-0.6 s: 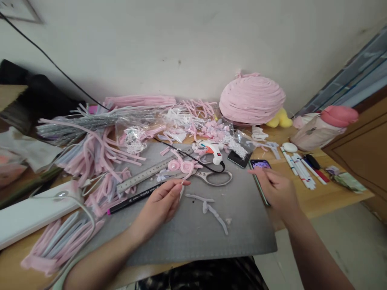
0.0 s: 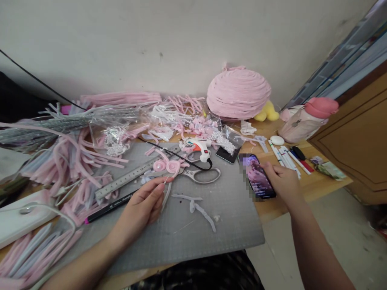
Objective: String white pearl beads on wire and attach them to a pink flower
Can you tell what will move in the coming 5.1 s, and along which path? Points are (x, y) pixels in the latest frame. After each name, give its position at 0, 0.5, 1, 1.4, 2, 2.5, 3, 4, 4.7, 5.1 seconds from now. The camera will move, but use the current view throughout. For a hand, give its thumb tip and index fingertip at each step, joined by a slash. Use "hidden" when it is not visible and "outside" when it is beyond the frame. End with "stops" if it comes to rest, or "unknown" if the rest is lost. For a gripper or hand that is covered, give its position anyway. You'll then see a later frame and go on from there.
thin wire with white pearl beads: (165, 181) (166, 182) (165, 182) (164, 182) (164, 182) (163, 182) (162, 181) (153, 184) (133, 177) (113, 172)
left hand: (166, 184)/(172, 178) (167, 184)/(172, 181) (167, 184)/(171, 183) (166, 184)/(169, 185) (165, 183)/(168, 186) (164, 184)/(167, 187) (162, 185)/(165, 188) (155, 179)/(160, 187) (137, 176)/(132, 182) (121, 176)/(114, 193)
right hand: (265, 165)/(265, 179) (265, 166)/(266, 180) (264, 166)/(264, 178) (263, 165)/(263, 178) (263, 166)/(261, 176) (263, 166)/(260, 176) (220, 183)/(222, 192) (219, 195)/(201, 190) (185, 221)/(186, 237) (153, 206)/(150, 211)

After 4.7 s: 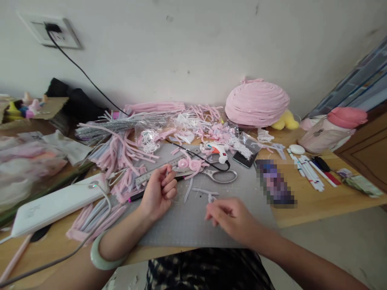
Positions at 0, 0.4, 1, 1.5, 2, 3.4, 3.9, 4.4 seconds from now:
thin wire with white pearl beads: (167, 168) (158, 160) (167, 167) (188, 158) (194, 158) (202, 163) (195, 177) (195, 176)
left hand: (170, 167)/(168, 171) (162, 164)/(158, 175) (162, 163)/(166, 159) (185, 158)/(187, 159) (190, 152)/(193, 157) (202, 161)/(193, 175) (207, 174)/(197, 186) (206, 177)/(204, 187)
right hand: (208, 208)/(207, 223) (184, 190)/(180, 196) (194, 170)/(193, 170) (202, 159)/(202, 159) (212, 156)/(208, 156) (205, 164)/(200, 159) (201, 180)/(202, 180) (206, 171)/(214, 182)

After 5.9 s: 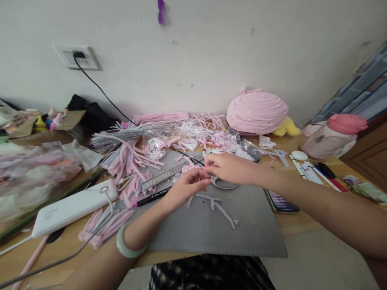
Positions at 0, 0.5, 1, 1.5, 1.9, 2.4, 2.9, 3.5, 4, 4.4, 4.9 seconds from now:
thin wire with white pearl beads: (205, 169) (204, 171) (202, 174) (204, 170) (204, 173) (201, 178) (201, 174) (199, 175) (202, 178) (203, 183) (203, 178)
left hand: (210, 181)/(209, 179) (207, 175)/(202, 187) (210, 185)/(208, 170) (206, 175)/(205, 179) (205, 174)/(204, 179) (212, 184)/(206, 172) (197, 171)/(199, 173) (196, 171)/(196, 173) (203, 170)/(204, 177) (207, 174)/(207, 178) (208, 180)/(203, 177)
right hand: (209, 168)/(209, 172) (209, 166)/(210, 169) (207, 168)/(208, 171) (208, 169)/(208, 171) (210, 180)/(208, 178) (213, 176)/(208, 178) (212, 172)/(209, 174) (209, 173)/(202, 175) (210, 180)/(210, 180) (210, 184)/(209, 183) (212, 181)/(212, 183)

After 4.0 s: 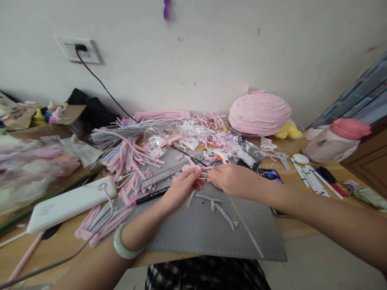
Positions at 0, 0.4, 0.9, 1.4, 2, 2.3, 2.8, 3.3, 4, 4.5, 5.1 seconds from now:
thin wire with white pearl beads: (203, 178) (205, 183) (204, 178) (205, 180) (203, 177) (206, 180) (208, 184) (207, 173) (204, 177) (208, 174) (213, 178)
left hand: (205, 170)/(206, 178) (209, 174)/(209, 179) (210, 181)/(205, 178) (210, 185)/(211, 180) (205, 182)/(204, 174) (207, 175)/(204, 183) (209, 184)/(201, 195) (204, 172)/(202, 181) (204, 176)/(205, 181) (215, 185)/(214, 195) (212, 191)/(212, 200)
right hand: (212, 181)/(211, 181) (211, 185)/(210, 184) (214, 181)/(213, 183) (215, 184)/(212, 184) (215, 180)/(213, 183) (217, 182)/(215, 185) (216, 184)/(214, 191) (210, 178)/(212, 186) (205, 180)/(207, 187) (209, 177)/(211, 185) (216, 183)/(214, 188)

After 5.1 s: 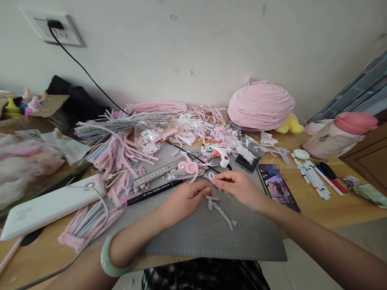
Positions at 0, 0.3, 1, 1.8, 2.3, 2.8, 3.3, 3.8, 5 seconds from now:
thin wire with white pearl beads: (211, 176) (210, 178) (211, 175) (204, 181) (203, 184) (204, 182) (203, 183) (204, 187) (202, 187)
left hand: (210, 191)/(210, 201) (214, 190)/(210, 196) (214, 186)/(211, 192) (203, 176)/(200, 184) (204, 180)/(201, 187) (203, 176)/(203, 185) (203, 178)/(203, 185) (205, 184)/(203, 191) (205, 181)/(203, 185)
right hand: (214, 182)/(212, 187) (213, 184)/(210, 188) (212, 180)/(210, 185) (206, 186)/(206, 190) (204, 189)/(205, 193) (205, 187)/(206, 193) (205, 187)/(205, 193) (205, 193)/(208, 199) (201, 189)/(205, 195)

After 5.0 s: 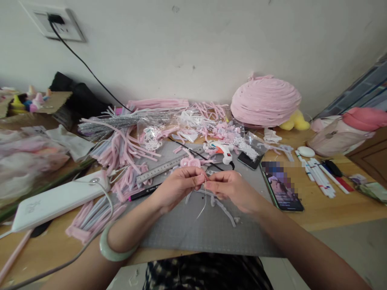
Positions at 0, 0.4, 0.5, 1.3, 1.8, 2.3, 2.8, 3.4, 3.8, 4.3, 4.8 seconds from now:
thin wire with white pearl beads: (204, 183) (205, 182) (205, 179) (205, 183) (204, 176) (206, 179) (208, 182) (209, 182) (211, 172) (209, 181) (210, 196)
left hand: (208, 177)/(206, 182) (207, 177)/(204, 181) (205, 171)/(204, 180) (207, 181)/(202, 190) (205, 175)/(202, 182) (207, 176)/(206, 181) (207, 177)/(206, 182) (213, 188)/(211, 176) (219, 185)/(214, 192) (211, 181)/(215, 174) (216, 206)/(221, 199)
right hand: (203, 185)/(208, 192) (206, 183)/(211, 192) (205, 183)/(208, 191) (202, 190)/(213, 200) (206, 186)/(209, 195) (206, 186)/(207, 195) (211, 189)/(217, 198) (214, 190)/(219, 199) (211, 179)/(210, 185) (210, 188)/(211, 199) (219, 200)/(219, 205)

